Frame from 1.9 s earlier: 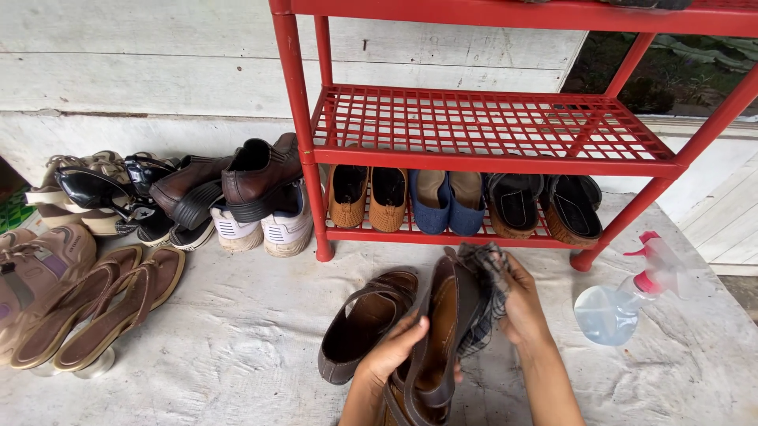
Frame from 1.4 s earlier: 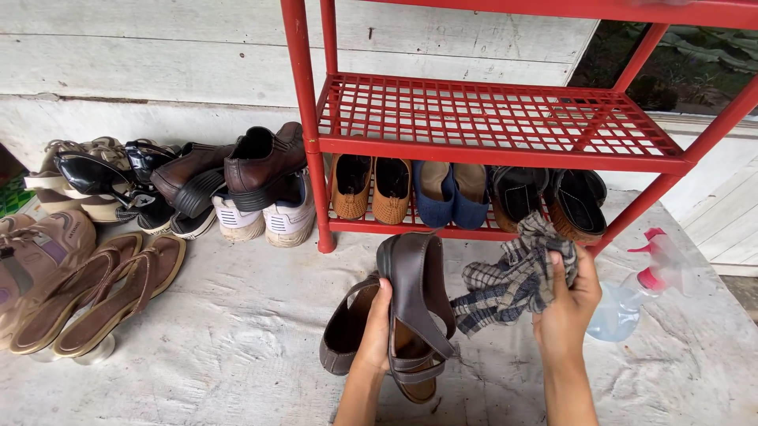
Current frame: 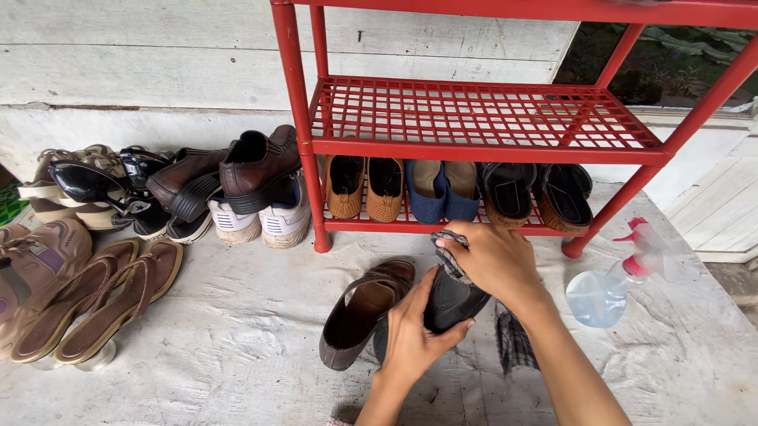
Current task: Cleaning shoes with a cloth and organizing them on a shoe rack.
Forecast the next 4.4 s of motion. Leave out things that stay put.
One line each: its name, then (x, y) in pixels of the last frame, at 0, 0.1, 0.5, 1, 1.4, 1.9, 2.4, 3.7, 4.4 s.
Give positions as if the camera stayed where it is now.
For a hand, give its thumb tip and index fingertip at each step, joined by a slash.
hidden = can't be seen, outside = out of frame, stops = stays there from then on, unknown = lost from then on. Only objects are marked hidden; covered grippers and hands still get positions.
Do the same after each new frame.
dark brown strappy sandal: (438, 308) (430, 307) (425, 312) (425, 305) (430, 330) (419, 340) (398, 330) (422, 331) (425, 326)
gray and navy plaid cloth: (491, 296) (466, 284) (464, 300) (463, 285) (461, 273) (445, 306) (427, 332) (437, 293) (456, 300)
left hand: (470, 324)/(436, 265) (460, 319)/(428, 263) (456, 321)/(423, 267) (447, 306)/(417, 261) (418, 283)/(423, 257) (412, 288)/(411, 260) (384, 278)/(377, 252) (410, 288)/(394, 259) (434, 298)/(421, 279)
right hand: (441, 246)/(449, 234) (442, 262)/(442, 245) (446, 247)/(449, 235) (446, 294)/(454, 265) (450, 240)/(443, 225) (424, 320)/(444, 261) (408, 345)/(419, 282) (409, 240)/(400, 233) (431, 236)/(420, 239)

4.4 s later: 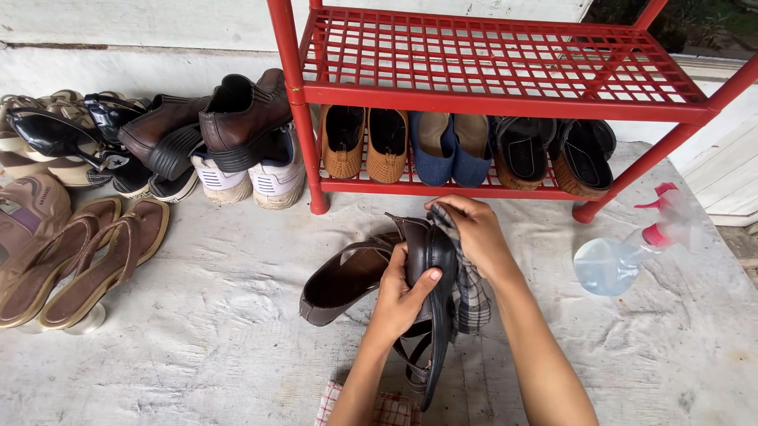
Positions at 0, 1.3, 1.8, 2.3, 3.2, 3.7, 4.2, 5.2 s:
dark brown strappy sandal: (431, 302) (351, 275) (342, 281) (393, 239) (398, 257) (391, 247) (381, 262) (394, 298)
gray and navy plaid cloth: (467, 275) (400, 341) (396, 354) (454, 310) (487, 296) (426, 243) (490, 317) (514, 313)
left hand: (442, 273)/(429, 251) (303, 259)/(333, 222) (288, 258)/(315, 222) (325, 244)/(360, 228) (353, 237)/(400, 243) (365, 248)/(391, 231) (323, 251)/(385, 230) (347, 249)/(419, 255)
right hand: (441, 205)/(429, 207) (379, 339)/(417, 283) (371, 340)/(401, 293) (448, 308)/(453, 290) (491, 258)/(489, 241) (404, 282)/(385, 245) (530, 295)/(517, 263) (550, 288)/(541, 258)

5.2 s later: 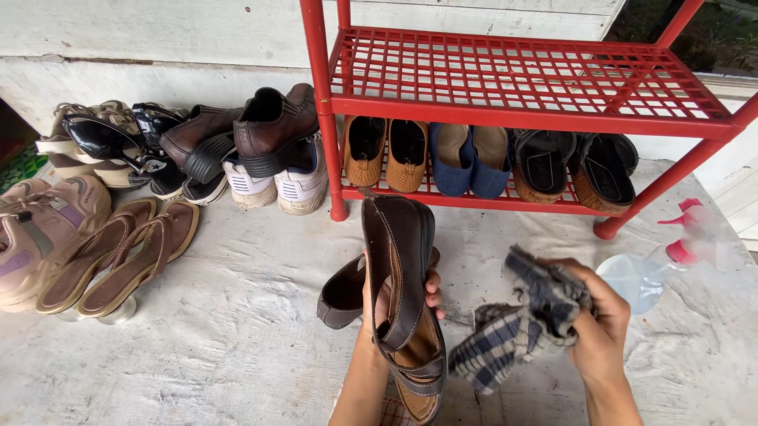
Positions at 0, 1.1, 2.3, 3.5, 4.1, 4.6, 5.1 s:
dark brown strappy sandal: (405, 302) (445, 302) (450, 285) (454, 280) (459, 292) (455, 291) (417, 279)
gray and navy plaid cloth: (523, 322) (475, 238) (484, 330) (473, 302) (496, 262) (494, 244) (451, 291)
left hand: (361, 253)/(430, 261) (419, 260)/(443, 254) (428, 266)/(434, 249) (453, 282)/(425, 243) (462, 284)/(440, 260) (454, 274)/(440, 255) (402, 252)/(394, 238)
right hand: (560, 298)/(551, 268) (489, 251)/(496, 202) (486, 323)/(474, 306) (468, 300)/(452, 283) (478, 263)/(472, 251) (485, 249)/(491, 235) (452, 287)/(449, 275)

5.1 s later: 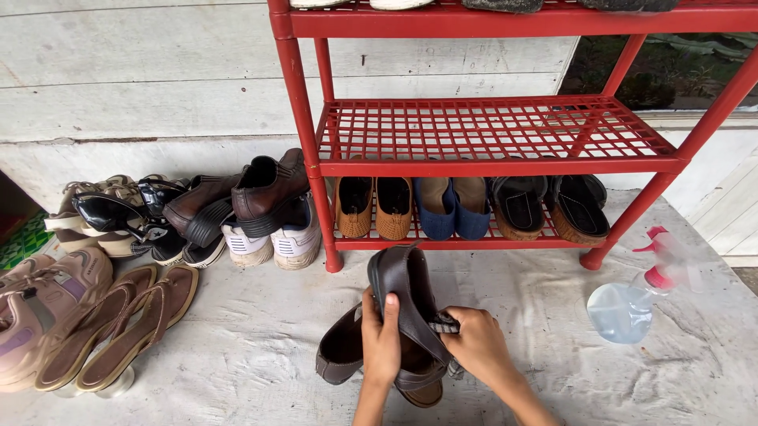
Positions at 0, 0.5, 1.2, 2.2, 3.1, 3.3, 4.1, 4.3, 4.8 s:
dark brown strappy sandal: (411, 322) (410, 317) (488, 328) (372, 307) (388, 313) (384, 303) (373, 305) (378, 305) (368, 307)
gray and navy plaid cloth: (447, 331) (501, 290) (528, 288) (429, 348) (471, 374) (470, 361) (467, 370) (468, 381) (461, 407)
left hand: (395, 296)/(387, 283) (366, 295)/(381, 280) (497, 344)/(460, 289) (327, 300)/(363, 282) (337, 305)/(375, 282) (336, 305)/(372, 283) (324, 310)/(352, 281) (325, 310)/(351, 284) (306, 308)/(335, 278)
right hand: (447, 327)/(443, 315) (527, 283)/(525, 254) (527, 290)/(524, 267) (444, 370)/(424, 329) (432, 418)/(414, 379) (435, 392)/(409, 343) (445, 382)/(438, 339) (428, 408)/(414, 366) outside/(458, 383)

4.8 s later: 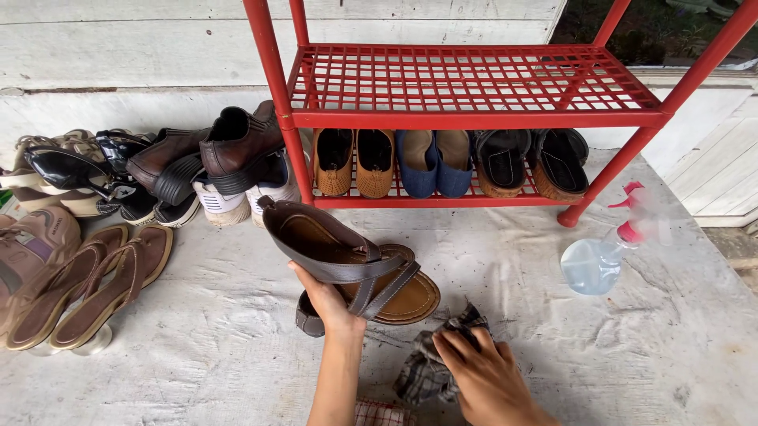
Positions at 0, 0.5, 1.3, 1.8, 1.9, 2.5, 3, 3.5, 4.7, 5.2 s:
dark brown strappy sandal: (351, 265) (409, 324) (438, 125) (398, 60) (391, 59) stops
dark brown strappy sandal: (311, 314) (311, 314) (311, 314) (333, 280) (332, 275) (343, 231) hidden (368, 377) (353, 277) (366, 270)
gray and navy plaid cloth: (441, 357) (449, 330) (449, 330) (449, 330) (449, 330) (449, 330) (472, 392) (449, 370) (382, 314) (378, 316)
left hand: (287, 266)/(317, 236) (399, 252)/(424, 265) (333, 232)/(328, 233) (356, 269)/(343, 252) (354, 273)/(344, 254) (354, 249)/(358, 248) (348, 241)/(392, 234) (342, 250)/(397, 253) (382, 275)/(393, 265) (390, 275)/(403, 270)
right hand: (471, 385)/(439, 336) (447, 272)/(419, 239) (487, 124)/(468, 115) (431, 42)/(425, 58) (423, 43)/(420, 61) (467, 321)/(463, 299) (483, 394)/(479, 370) (453, 266)/(455, 262) (378, 278)/(351, 257) (380, 307)/(361, 286)

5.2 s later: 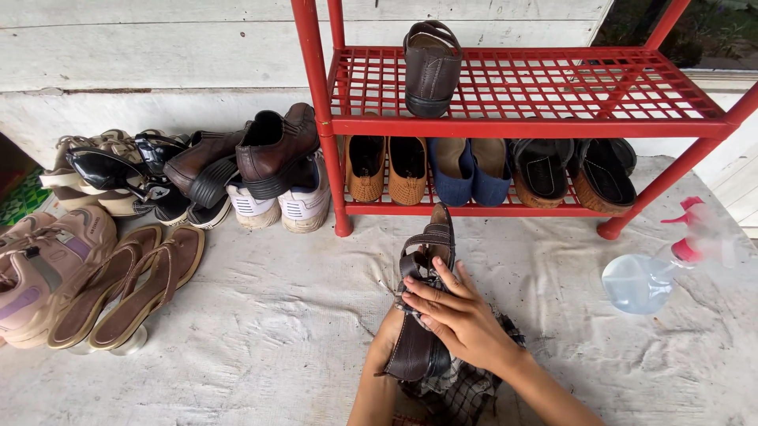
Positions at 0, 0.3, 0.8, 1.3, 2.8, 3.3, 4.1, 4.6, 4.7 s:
dark brown strappy sandal: (424, 296) (408, 282) (410, 281) (387, 288) (384, 295) (389, 273) (409, 269) (399, 270) (409, 262)
gray and navy plaid cloth: (459, 361) (469, 353) (475, 362) (482, 358) (455, 347) (446, 359) (478, 333) (458, 347) (459, 354)
left hand: (422, 287)/(435, 282) (409, 277)/(412, 274) (414, 277)/(410, 265) (386, 267)/(395, 255) (369, 273)/(387, 273) (383, 269)/(390, 266) (370, 270)/(402, 251) (373, 268)/(411, 252) (395, 268)/(412, 261)
right hand: (417, 324)/(400, 302) (411, 373)/(391, 352) (412, 365)/(402, 326) (406, 374)/(408, 330) (427, 365)/(412, 355) (413, 356)/(411, 325) (539, 287)/(527, 268) (446, 317)/(441, 286) (427, 312)/(416, 280)

